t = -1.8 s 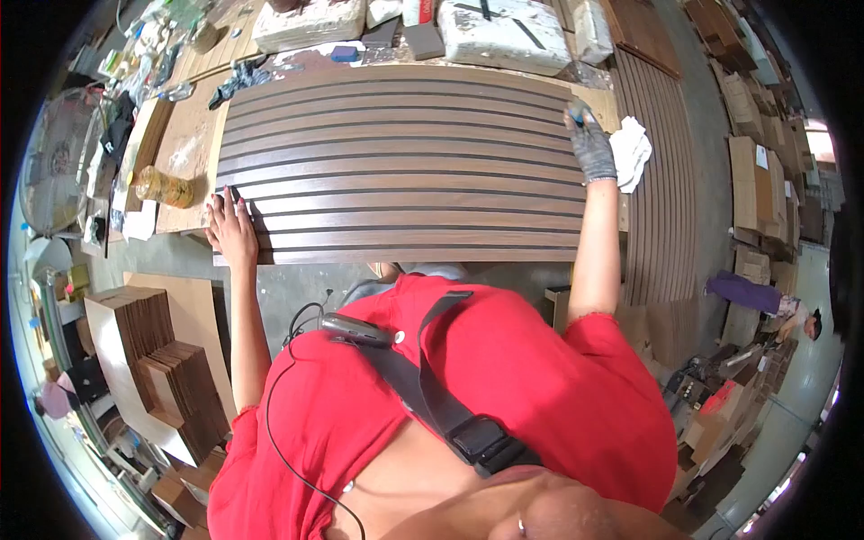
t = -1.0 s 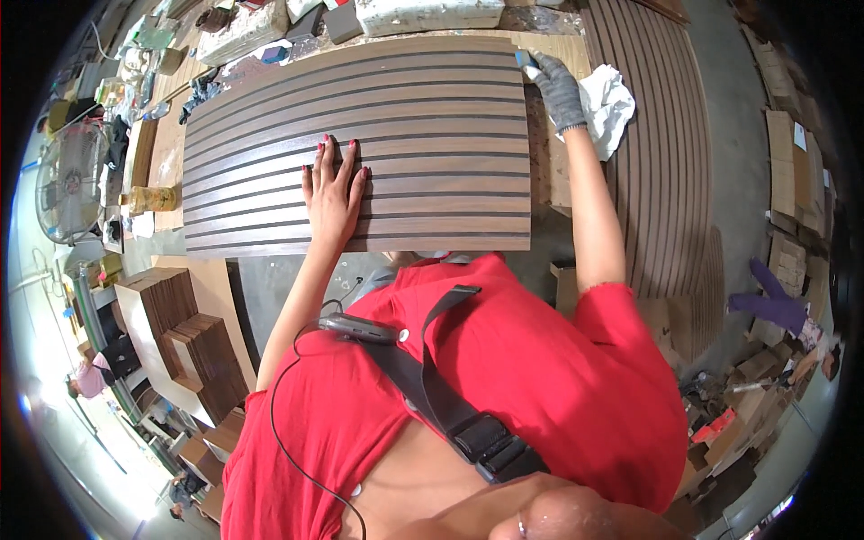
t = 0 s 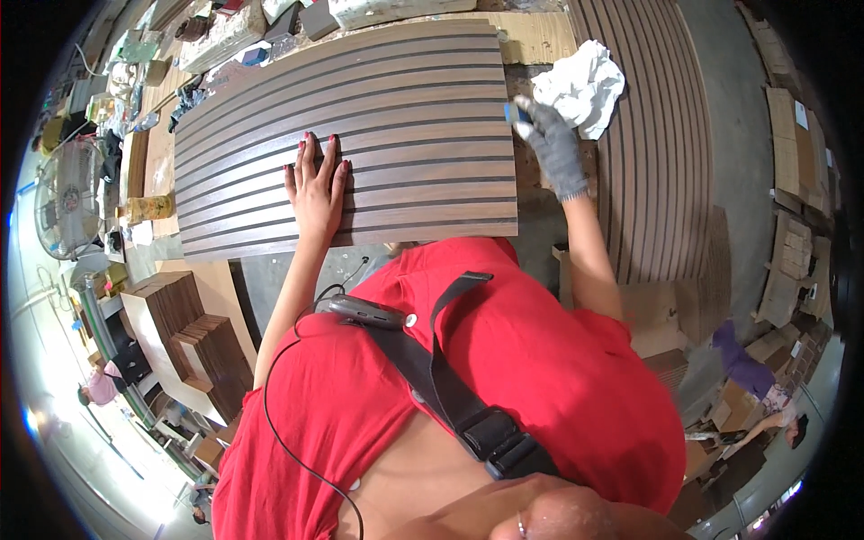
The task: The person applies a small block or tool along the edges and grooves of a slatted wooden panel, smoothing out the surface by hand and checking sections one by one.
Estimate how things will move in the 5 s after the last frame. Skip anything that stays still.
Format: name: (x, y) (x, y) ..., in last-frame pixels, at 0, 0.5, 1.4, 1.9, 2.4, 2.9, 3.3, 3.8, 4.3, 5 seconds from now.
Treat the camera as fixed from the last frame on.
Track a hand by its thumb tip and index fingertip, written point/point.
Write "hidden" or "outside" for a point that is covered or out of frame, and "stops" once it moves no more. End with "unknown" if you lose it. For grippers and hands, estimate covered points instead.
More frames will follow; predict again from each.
small blue applicator block: (513, 112) (518, 157) (519, 176) (522, 216) (511, 258) (380, 210) (348, 137) (264, 164) (212, 202) (202, 199)
right hand: (519, 126)/(520, 100) (520, 172)/(519, 144) (520, 196)/(524, 167) (521, 234)/(526, 203) (507, 270)/(518, 247) (384, 224)/(385, 195) (349, 145)/(353, 124) (260, 169)/(271, 147) (203, 210)/(218, 187) (192, 209)/(209, 184)

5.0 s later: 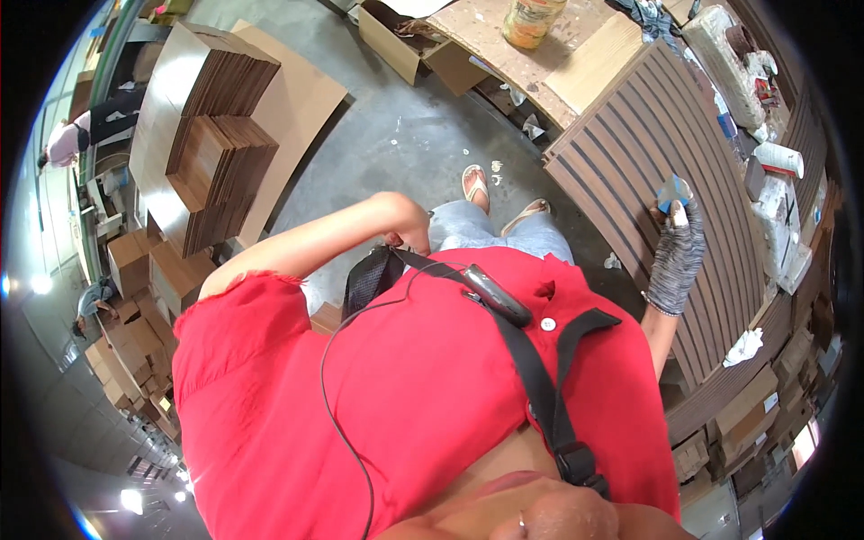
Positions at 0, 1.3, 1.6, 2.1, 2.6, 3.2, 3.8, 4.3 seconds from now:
small blue applicator block: (672, 194) (686, 211) (683, 212) (690, 196) (680, 191) (679, 184) (679, 163) (682, 161)
left hand: (417, 262)/(399, 251) (406, 173)/(416, 175) (431, 233)/(433, 203) (458, 288)/(467, 279) (452, 302)/(464, 303) (309, 285)/(320, 288) (254, 154)/(275, 142) (220, 115)/(222, 100)
right hand: (676, 201)/(678, 186) (693, 220)/(688, 202) (688, 223)/(687, 206) (696, 208)/(693, 187) (687, 203)/(682, 180) (683, 196)/(679, 174) (687, 174)/(679, 154) (690, 172)/(684, 152)

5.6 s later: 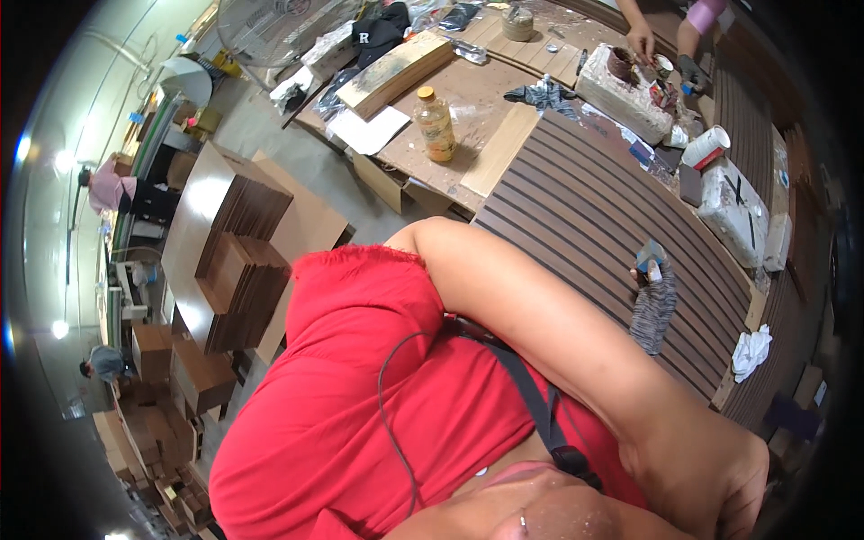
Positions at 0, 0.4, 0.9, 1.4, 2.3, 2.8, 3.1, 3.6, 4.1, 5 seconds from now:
small blue applicator block: (651, 255) (636, 229) (650, 184) (647, 162) (622, 144) (605, 151) (601, 154) stops
left hand: outside outside outside (761, 416)/(710, 497) (614, 156)/(616, 134) (599, 161)/(598, 147) (596, 164)/(596, 149) stops
right hand: (654, 252)/(655, 241) (640, 236)/(645, 226) (654, 188)/(653, 183) (655, 167)/(649, 163) (632, 158)/(618, 151) (696, 116)/(694, 109) (659, 82)/(668, 79) (685, 87)/(687, 88) (685, 98)/(692, 97) (688, 104)/(686, 96)

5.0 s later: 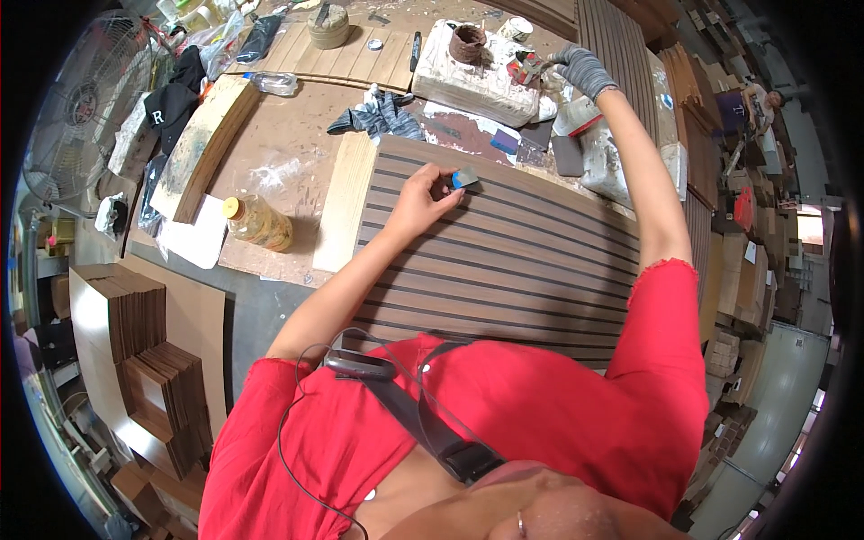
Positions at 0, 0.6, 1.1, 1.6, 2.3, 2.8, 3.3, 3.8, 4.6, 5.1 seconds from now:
small blue applicator block: (464, 178) (473, 144) (513, 62) (516, 64) (511, 71) (511, 73) (508, 73) (508, 77) (499, 82) (427, 152)
thin metal putty knife: (543, 66) (572, 56) (547, 75) (543, 75) (536, 77) (540, 83) (540, 88) (538, 86) (541, 87) (540, 69)
left hand: (459, 192)/(456, 172) (465, 157)/(466, 134) (508, 70)/(504, 55) (510, 70)/(510, 55) (507, 80)/(502, 64) (505, 83)/(500, 66) (501, 82)/(498, 65) (501, 86)/(498, 68) (497, 95)/(493, 80) (430, 165)/(418, 149)
right hand: (556, 67)/(553, 59) (583, 58)/(583, 52) (561, 78)/(556, 82) (562, 79)/(555, 82) (549, 80)/(544, 84) (555, 90)/(548, 86) (555, 97)/(549, 92) (542, 90)/(536, 81) (555, 94)/(550, 94) (544, 63)/(558, 57)

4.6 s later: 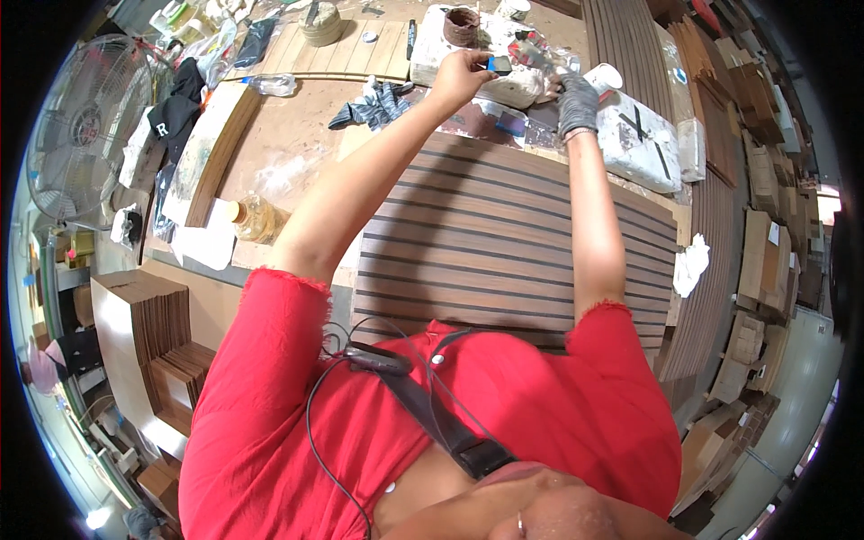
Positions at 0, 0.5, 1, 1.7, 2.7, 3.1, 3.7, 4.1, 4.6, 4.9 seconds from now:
slatted wooden panel: (517, 240) (517, 240) (517, 240) (517, 240) (529, 248) (549, 249) (541, 243) stops
small blue applicator block: (498, 63) (426, 140) (340, 186) (389, 209) (672, 296) (675, 273) (681, 279) (660, 281) (670, 234) (663, 213)
thin metal putty knife: (544, 65) (543, 47) hidden hidden hidden hidden hidden hidden hidden hidden
left hand: (497, 76)/(492, 62) (431, 154)/(418, 138) (345, 195)/(331, 191) (388, 224)/(373, 209) (362, 249)/(320, 232) (585, 265)/(589, 237) (549, 248)/(545, 217) (539, 255)/(531, 223) stops
right hand: (559, 71)/(554, 72) (546, 41)/(561, 33) (518, 103)/(523, 93) (406, 213)/(394, 207) (678, 296)/(670, 292) (678, 281)/(671, 267) (680, 287)/(672, 277) (666, 288)/(658, 279) (674, 237)/(670, 226) (664, 222)/(666, 209)

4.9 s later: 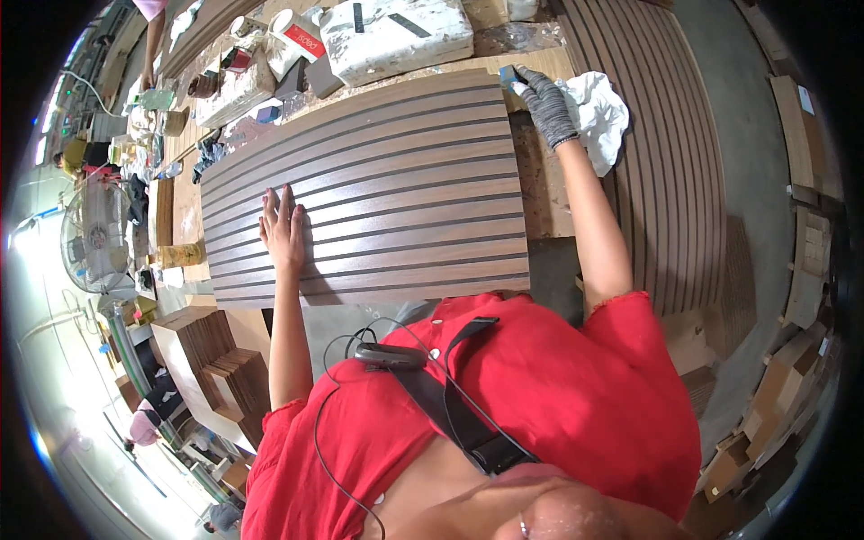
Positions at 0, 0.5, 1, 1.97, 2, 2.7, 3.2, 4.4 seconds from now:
small blue applicator block: (509, 76) (509, 79) (510, 94) (519, 152) (520, 157) (522, 162) (529, 193) (535, 282)
right hand: (516, 86)/(516, 68) (516, 87)/(516, 69) (518, 104)/(518, 85) (529, 158)/(525, 133) (530, 166)/(526, 140) (532, 171)/(530, 146) (540, 207)/(539, 179) (544, 294)/(544, 268)

